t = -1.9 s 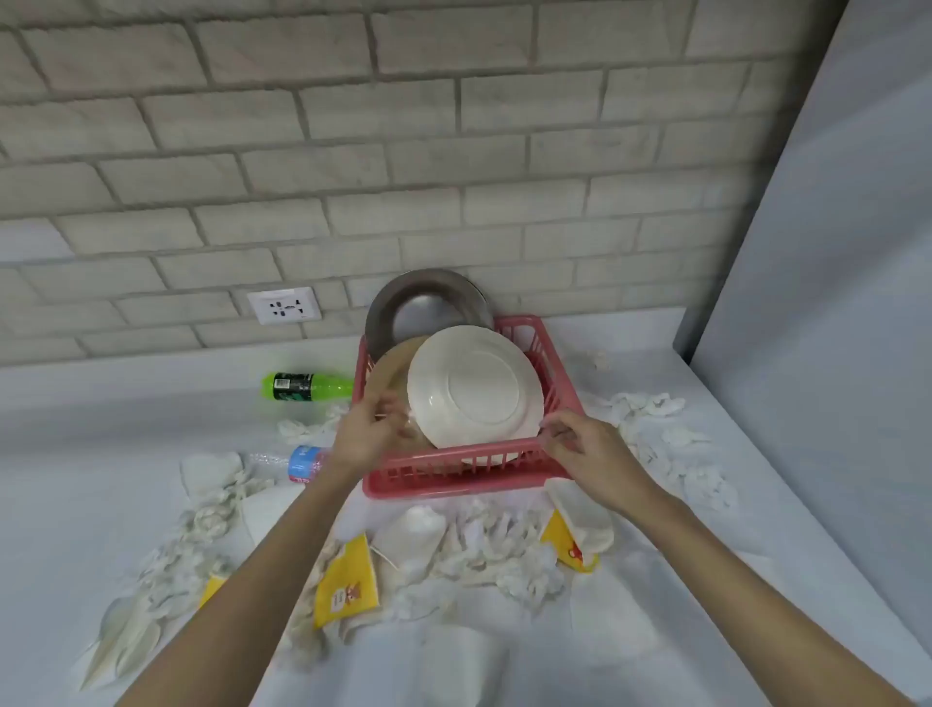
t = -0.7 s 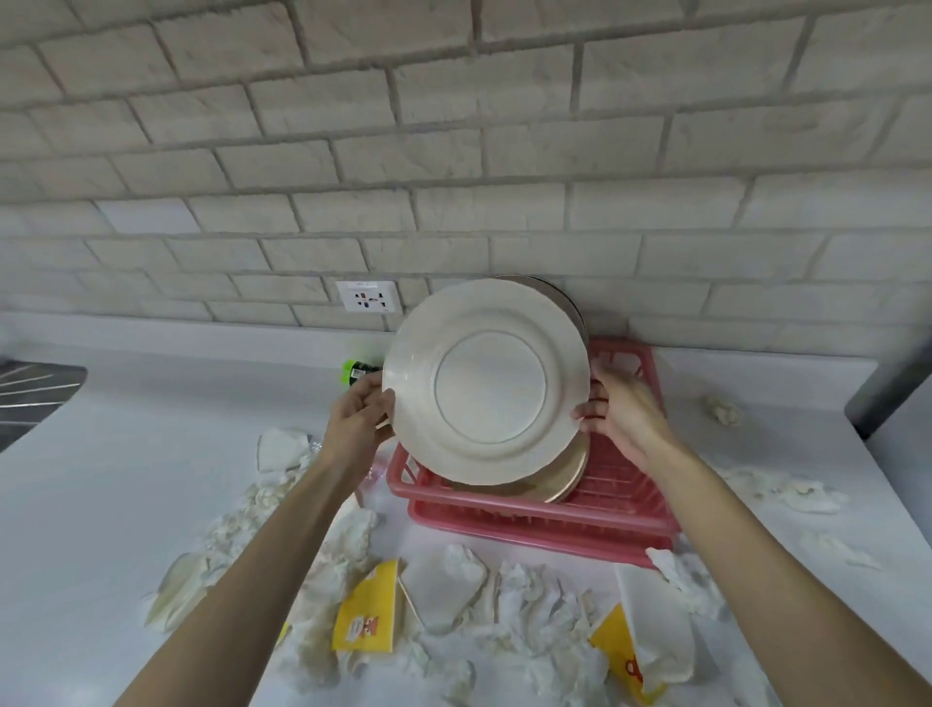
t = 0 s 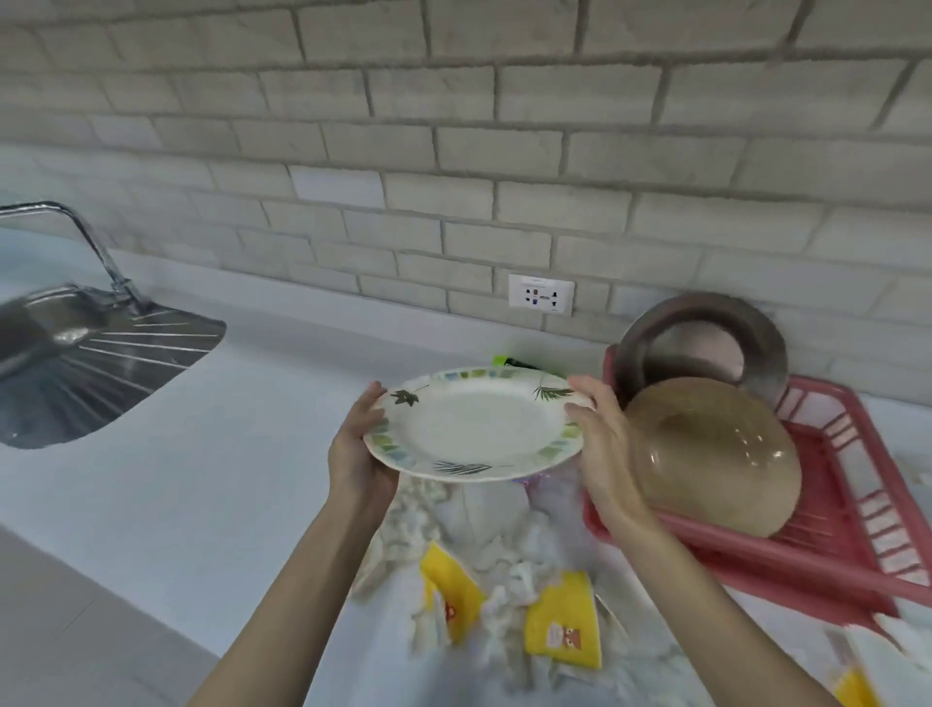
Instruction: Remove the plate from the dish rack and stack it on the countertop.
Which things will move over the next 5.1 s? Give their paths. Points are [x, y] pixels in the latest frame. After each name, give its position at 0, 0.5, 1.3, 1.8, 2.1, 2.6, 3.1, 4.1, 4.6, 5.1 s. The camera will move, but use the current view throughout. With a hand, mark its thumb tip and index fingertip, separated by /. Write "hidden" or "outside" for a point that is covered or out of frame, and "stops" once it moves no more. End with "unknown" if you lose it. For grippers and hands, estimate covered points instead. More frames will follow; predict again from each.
white plate with leaf pattern: [478, 423] [296, 482] [265, 493] [268, 492] [277, 481] stops
stack of tan plates: [709, 456] [709, 456] [709, 456] [709, 456] [709, 456] [709, 456] [709, 456] [688, 456] [670, 357] [426, 343]
left hand: [388, 417]/[388, 387] [212, 502]/[207, 453] [192, 506]/[181, 471] [192, 495]/[188, 462] [235, 463]/[246, 449] [444, 475]/[460, 477] [626, 498]/[653, 495] [647, 421]/[635, 398] [589, 335]/[607, 320] [335, 328]/[353, 317]
right hand: [568, 406]/[561, 388] [373, 482]/[354, 444] [318, 482]/[322, 460] [324, 475]/[339, 450] [354, 460]/[348, 465] [542, 501]/[531, 506] [793, 533]/[794, 543] [766, 490]/[756, 499] [771, 350]/[751, 336] [501, 324]/[508, 333]

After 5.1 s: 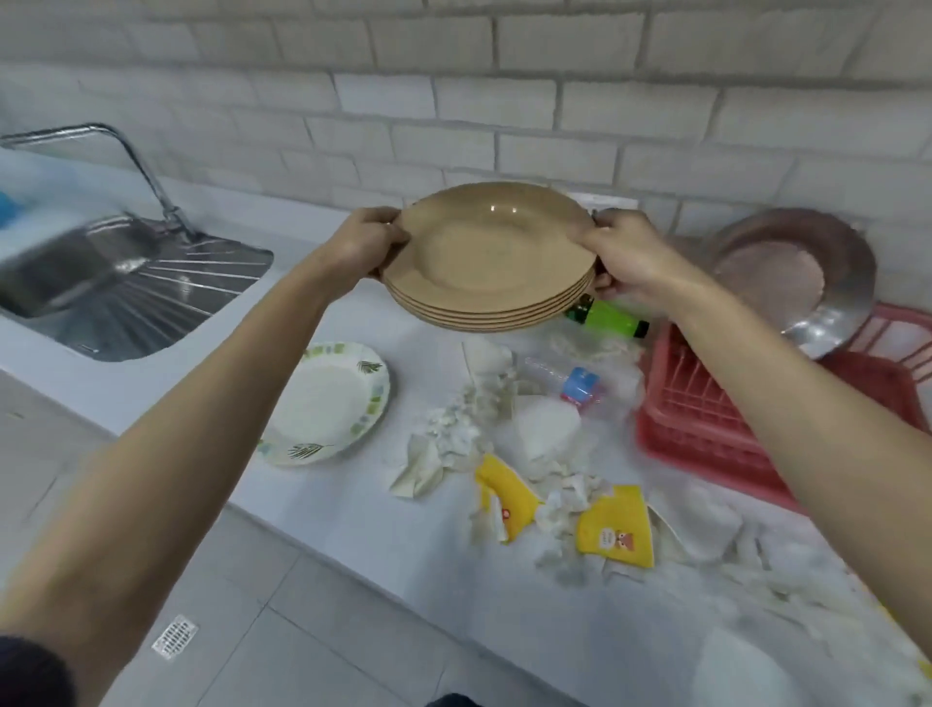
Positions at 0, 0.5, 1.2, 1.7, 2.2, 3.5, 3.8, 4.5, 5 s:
stack of tan plates: [489, 255] [334, 362] [321, 396] stops
stack of steel plates: [786, 283] [786, 283] [786, 283] [786, 283] [786, 283] [753, 292] [753, 288] [575, 274] [377, 345]
left hand: [399, 236]/[416, 227] [272, 355]/[274, 345] [261, 393]/[253, 395] [301, 360]/[301, 333] [569, 307]/[577, 318] [732, 262]/[723, 260] [727, 262]/[730, 256] [505, 268]/[491, 273] [285, 344]/[281, 328]
right hand: [573, 231]/[580, 240] [394, 362]/[390, 356] [374, 390]/[385, 379] [386, 362]/[404, 350] [708, 334]/[701, 343] [883, 359]/[883, 359] [844, 315]/[849, 313] [655, 274]/[660, 263] [416, 319]/[422, 314]

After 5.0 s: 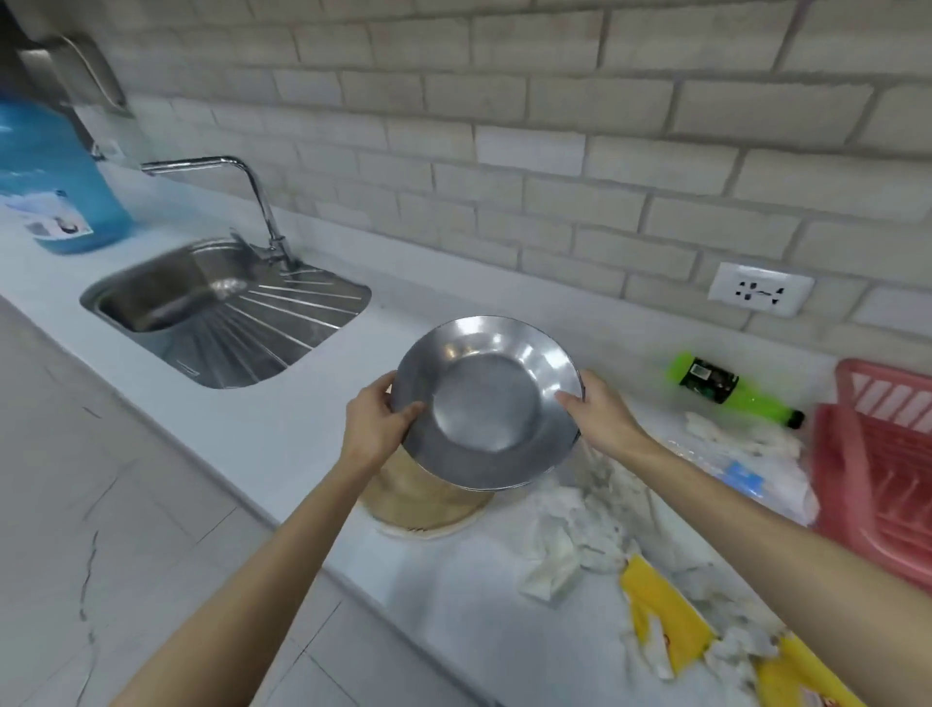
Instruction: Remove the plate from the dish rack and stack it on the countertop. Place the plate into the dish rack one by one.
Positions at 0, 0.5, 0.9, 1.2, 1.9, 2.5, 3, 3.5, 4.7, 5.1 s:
stack of steel plates: [486, 402] [442, 450] [435, 450] [429, 446] stops
steel plate: hidden hidden hidden [434, 445] [583, 388] outside outside [903, 477] [903, 441] [905, 429]
left hand: [421, 405]/[416, 386] [371, 442]/[360, 426] [365, 433]/[346, 419] [363, 426]/[356, 401] [515, 367]/[509, 339] [840, 436]/[823, 395] [850, 490]/[861, 456] [857, 488]/[859, 455] [820, 491]/[870, 450] [663, 442]/[685, 441]
right hand: [561, 390]/[562, 383] [494, 428]/[509, 429] [484, 431]/[504, 430] [486, 435]/[506, 426] [669, 387]/[667, 363] outside outside outside outside [731, 406]/[731, 417]

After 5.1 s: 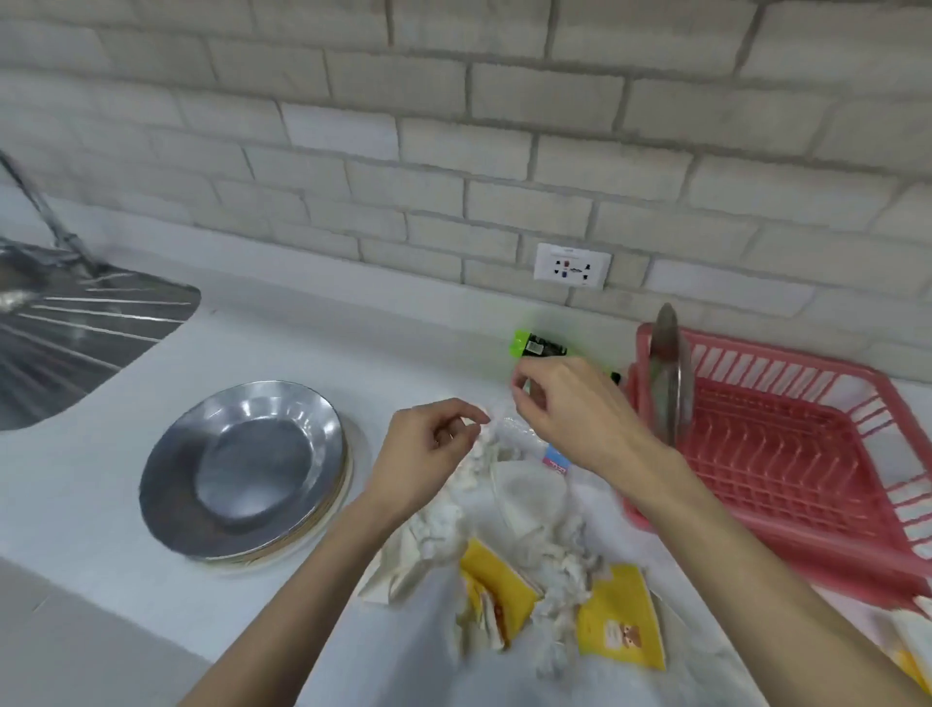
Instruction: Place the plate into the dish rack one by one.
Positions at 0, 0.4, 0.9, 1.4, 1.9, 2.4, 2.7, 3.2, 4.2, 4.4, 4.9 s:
steel plate: [243, 468] [243, 468] [271, 470] [287, 437] [451, 416] [689, 513] [875, 561] [789, 413] [712, 415] [705, 420] [692, 410]
left hand: [470, 429]/[487, 425] [246, 469]/[258, 475] [195, 439]/[187, 410] [237, 388]/[225, 367] [398, 369]/[408, 340] [588, 466]/[606, 469] [650, 493]/[659, 470] [661, 488]/[658, 454] [663, 484]/[655, 449] [663, 485]/[655, 451] [667, 481]/[657, 433]
right hand: [520, 386]/[520, 397] [348, 458]/[359, 469] [323, 482]/[340, 505] [341, 484]/[347, 509] [508, 435]/[512, 408] [833, 480]/[832, 498] outside [878, 332]/[864, 339] [746, 333]/[730, 334] [738, 353]/[718, 355] [707, 345]/[713, 351]

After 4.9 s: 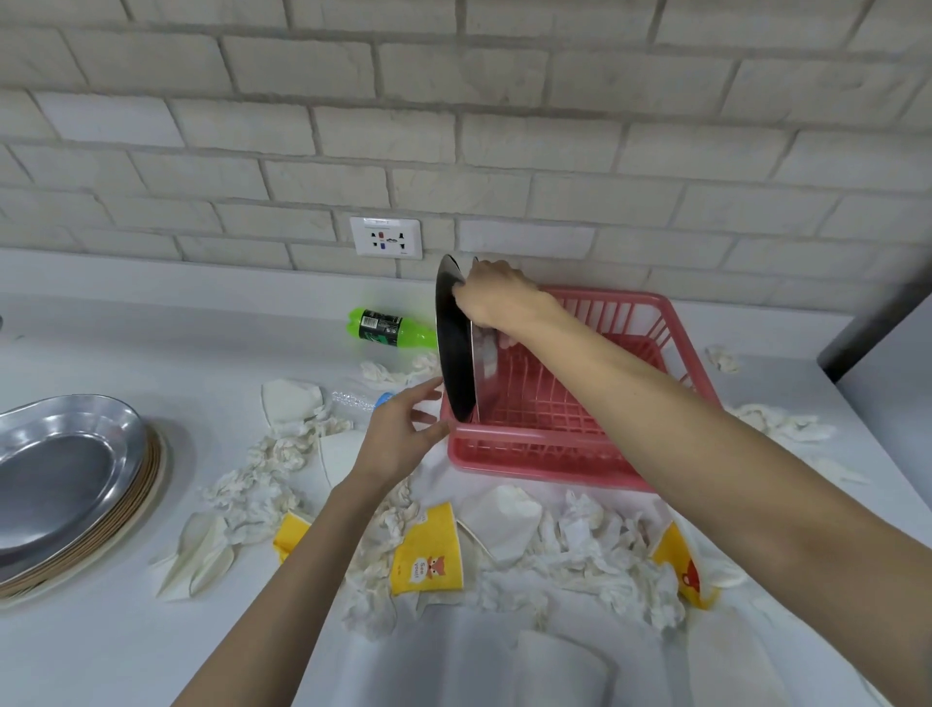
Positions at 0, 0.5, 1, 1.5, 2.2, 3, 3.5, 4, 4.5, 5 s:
steel plate: [482, 350] [466, 346] [461, 336] stops
steel plate: [58, 484] [58, 484] [58, 484] [58, 484] [53, 491] [53, 456] [249, 406] [479, 487] [575, 334] [521, 337]
left hand: [453, 417]/[446, 375] [445, 422]/[435, 379] [290, 427]/[304, 425] [15, 464]/outside outside outside [186, 353]/[180, 346] [385, 446]/[389, 447] [450, 428]/[445, 386] [453, 427]/[446, 389]
right hand: [462, 284]/[480, 290] [458, 280]/[481, 260] [324, 344]/[339, 373] [132, 433]/[153, 442] [115, 479]/[132, 502] [136, 450]/[161, 463] [284, 374]/[291, 338] [493, 376]/[480, 371] [626, 228]/[617, 241] [532, 245]/[526, 248]

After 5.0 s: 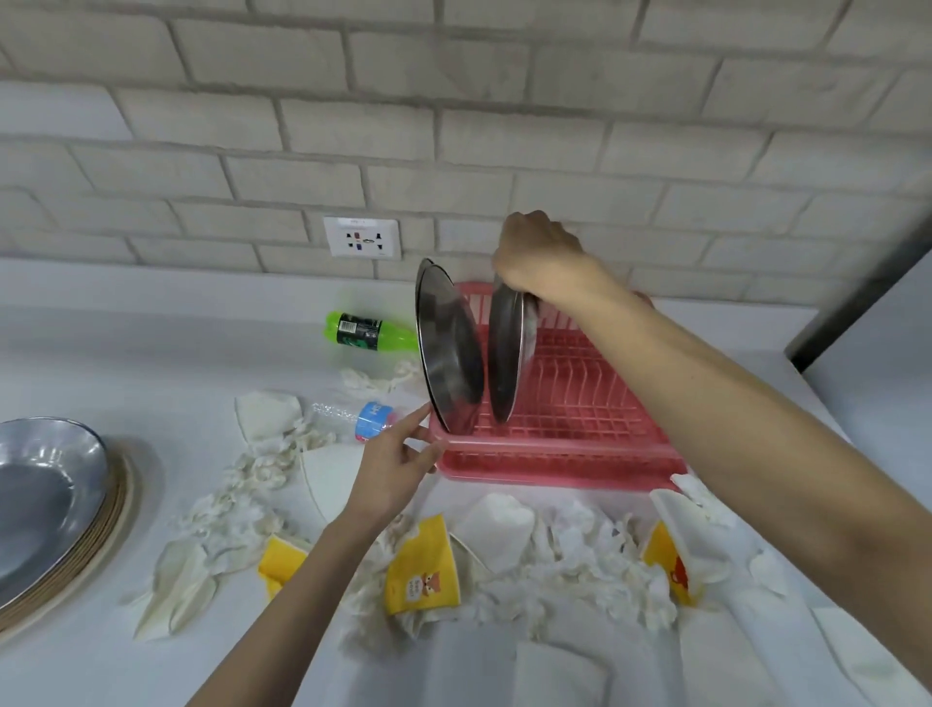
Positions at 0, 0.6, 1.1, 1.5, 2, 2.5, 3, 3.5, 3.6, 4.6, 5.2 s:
steel plate: [510, 347] [485, 371] [471, 369] [479, 357] [488, 346] stops
steel plate: [36, 507] [36, 507] [36, 507] [36, 507] [36, 507] [36, 507] [36, 507] [36, 507] [36, 507] [24, 530] [23, 489]
left hand: [443, 440]/[433, 400] [445, 439]/[433, 400] [441, 446]/[437, 398] [435, 445]/[437, 402] [435, 445]/[435, 399] [438, 440]/[435, 389] [425, 433]/[425, 385] [269, 417]/[288, 411] [198, 434]/[214, 427] outside outside
right hand: [521, 253]/[514, 256] [465, 281]/[472, 283] [451, 285]/[441, 273] [481, 290]/[476, 274] [498, 298]/[502, 296] [500, 301]/[515, 288] [487, 311]/[521, 275] [328, 336]/[322, 331] [247, 370]/[239, 369] [83, 494]/[96, 505] [113, 467]/[132, 456]

